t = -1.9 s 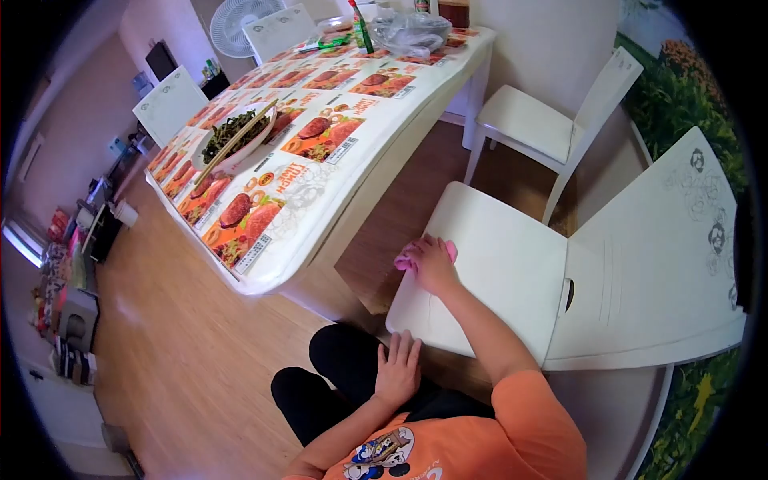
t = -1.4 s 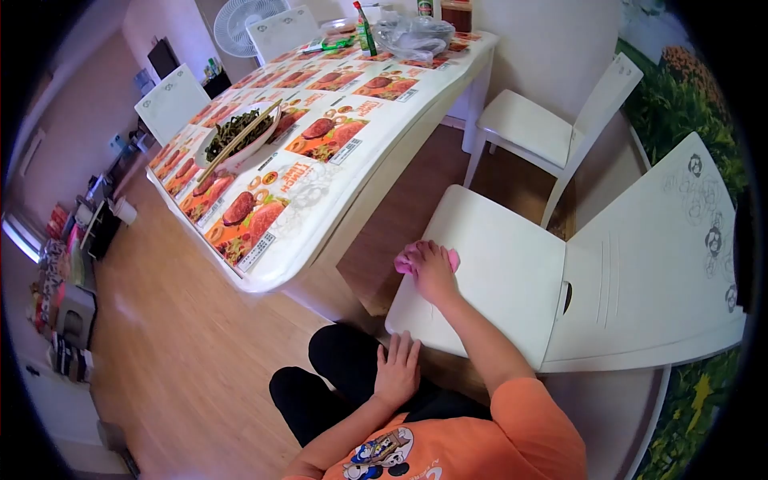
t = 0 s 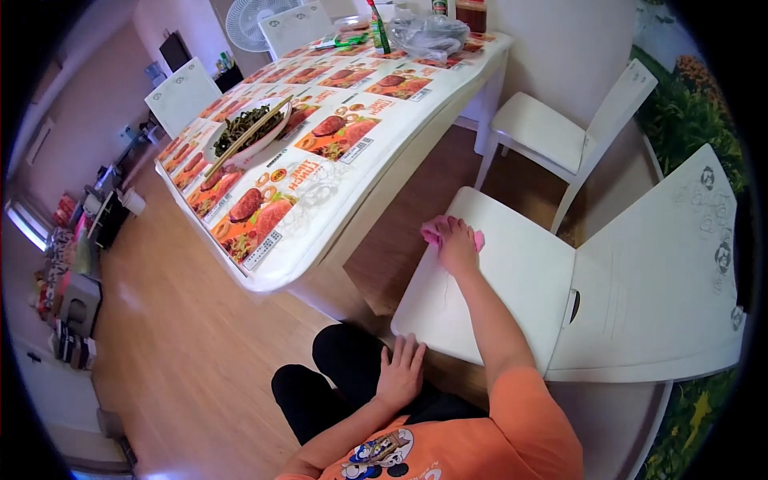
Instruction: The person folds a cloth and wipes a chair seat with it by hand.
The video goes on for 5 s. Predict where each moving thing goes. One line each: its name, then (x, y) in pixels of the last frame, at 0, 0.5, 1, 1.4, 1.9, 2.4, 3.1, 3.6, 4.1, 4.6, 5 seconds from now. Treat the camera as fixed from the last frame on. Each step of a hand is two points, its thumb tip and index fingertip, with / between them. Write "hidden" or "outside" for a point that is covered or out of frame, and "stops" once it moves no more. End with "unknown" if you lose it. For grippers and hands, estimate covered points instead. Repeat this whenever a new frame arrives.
pink cloth: (450, 234) (459, 214) (447, 240) (424, 285) (417, 331) (407, 328) (439, 343) (427, 336) (447, 344) (431, 335) (468, 352)
right hand: (442, 239)/(440, 226) (450, 214)/(450, 202) (440, 244)/(439, 230) (417, 295)/(414, 279) (416, 342)/(408, 324) (403, 339)/(394, 321) (432, 363)/(419, 345) (422, 358)/(410, 341) (438, 361)/(427, 346) (422, 355)/(414, 337) (465, 366)/(454, 350)

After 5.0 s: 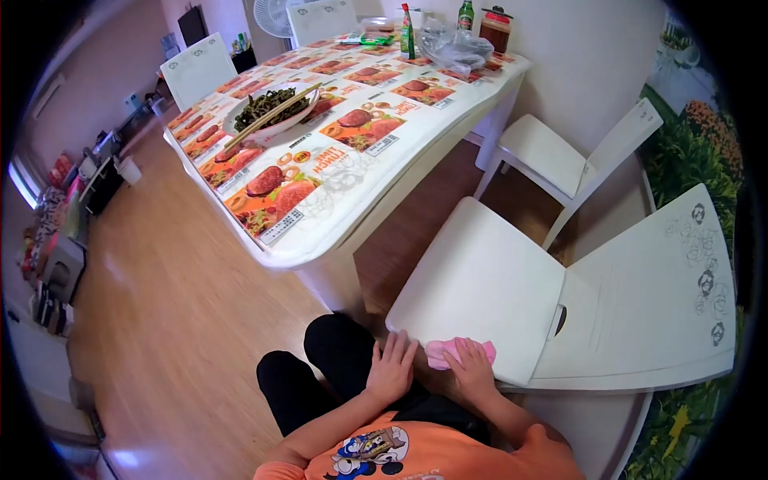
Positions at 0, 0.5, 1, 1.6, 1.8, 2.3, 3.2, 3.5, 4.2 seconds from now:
pink cloth: (460, 353) (436, 338) (477, 359) (438, 340) (439, 342) (468, 353) (434, 321) (431, 325) (415, 309)
right hand: (456, 366)/(447, 350) (426, 353)/(419, 334) (473, 374)/(466, 357) (428, 354)/(422, 334) (431, 356)/(423, 337) (460, 364)/(459, 344) (423, 335)/(422, 310) (418, 339)/(418, 316) (405, 320)/(406, 300)

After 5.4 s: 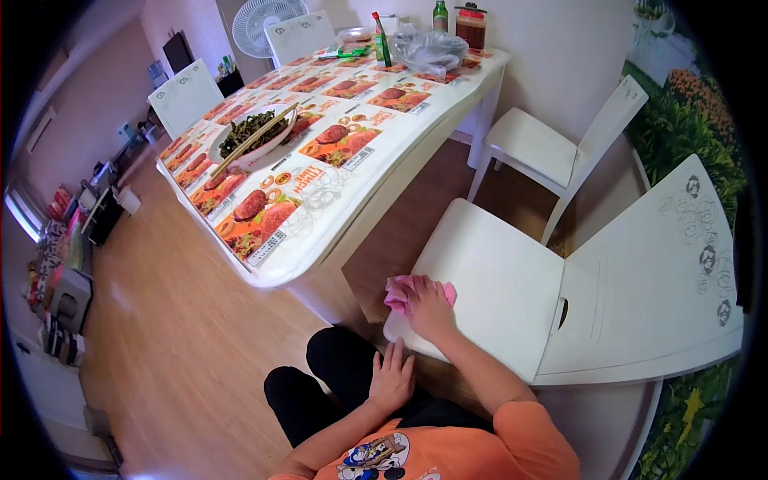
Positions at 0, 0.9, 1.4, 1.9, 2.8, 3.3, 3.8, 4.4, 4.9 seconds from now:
pink cloth: (416, 293) (426, 277) (432, 263) (423, 283) (466, 344) (484, 356) (433, 341) (401, 322) (408, 287)
right hand: (407, 302)/(407, 286) (416, 286)/(417, 268) (420, 270)/(423, 252) (412, 293)/(414, 273) (453, 359)/(454, 336) (473, 370)/(474, 349) (422, 355)/(419, 334) (390, 338)/(384, 323) (398, 298)/(398, 287)

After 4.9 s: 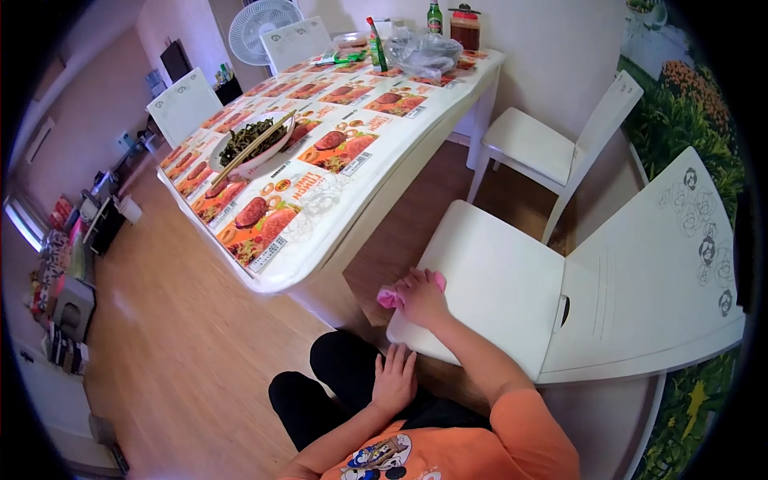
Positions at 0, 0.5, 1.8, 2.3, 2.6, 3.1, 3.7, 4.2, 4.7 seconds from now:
pink cloth: (409, 289) (426, 260) (485, 347) (523, 314) (524, 323) (532, 299) (540, 289) (547, 258) (548, 249)
right hand: (399, 301)/(399, 290) (414, 268)/(417, 258) (471, 363)/(475, 342) (513, 320)/(524, 303) (514, 332)/(525, 314) (523, 304)/(535, 290) (532, 291)/(538, 279) (541, 256)/(546, 248) (543, 245)/(546, 246)

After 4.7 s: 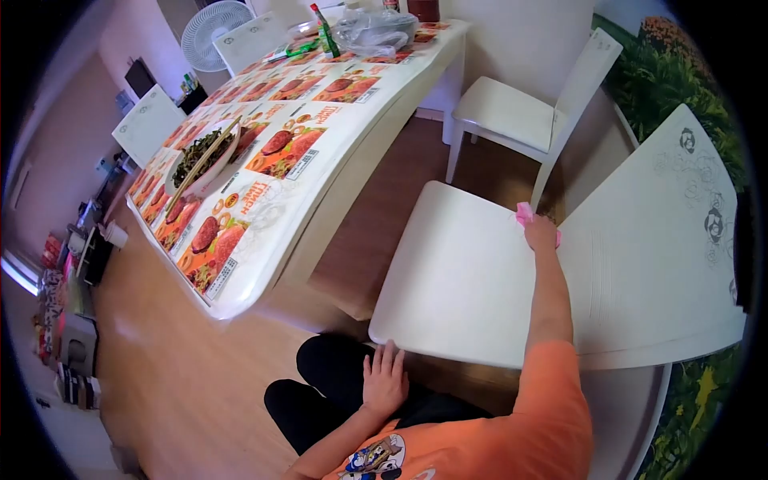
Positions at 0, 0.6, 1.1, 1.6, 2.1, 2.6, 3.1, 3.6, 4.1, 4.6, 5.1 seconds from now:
pink cloth: (535, 223) (536, 228) (533, 256) (509, 335) (442, 343) (444, 348) (405, 334) (404, 336) (393, 323) (385, 309) (393, 280)
right hand: (529, 219)/(533, 220) (528, 223)/(534, 217) (524, 259)/(535, 247) (498, 346)/(509, 325) (435, 359)/(430, 336) (441, 367)/(432, 345) (397, 353)/(390, 333) (399, 358)/(390, 338) (383, 344)/(375, 324) (376, 317)/(372, 301) (385, 283)/(383, 271)

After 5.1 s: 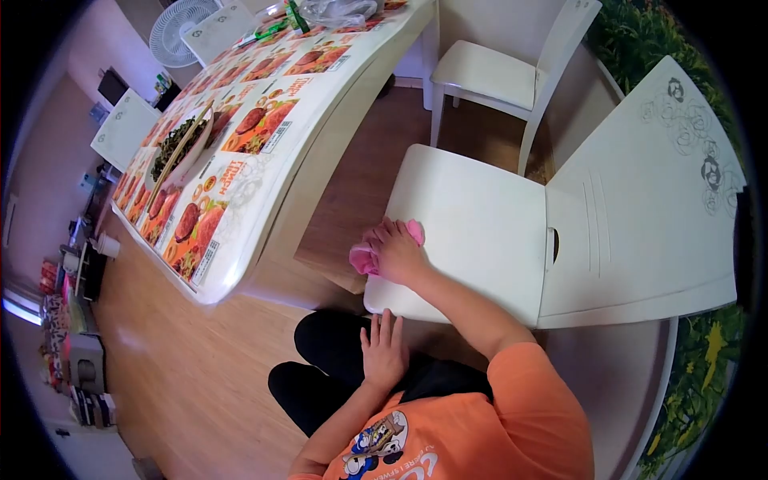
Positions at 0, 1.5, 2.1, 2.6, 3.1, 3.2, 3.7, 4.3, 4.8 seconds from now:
pink cloth: (383, 247) (386, 235) (385, 237) (411, 231) (415, 243) (419, 234) (411, 268) (416, 276) (395, 286)
left hand: (403, 346)/(398, 318) (403, 345)/(397, 317) (405, 345)/(399, 317) (405, 346)/(398, 318) (405, 344)/(398, 317) (405, 345)/(398, 317) (390, 299)/(364, 264) (329, 296)/(347, 307) (392, 330)/(401, 335)
right hand: (375, 251)/(371, 239) (375, 241)/(375, 229) (376, 244)/(373, 233) (421, 215)/(414, 198) (416, 250)/(413, 234) (420, 247)/(414, 234) (419, 275)/(399, 266) (425, 280)/(408, 271) (402, 293)/(389, 288)

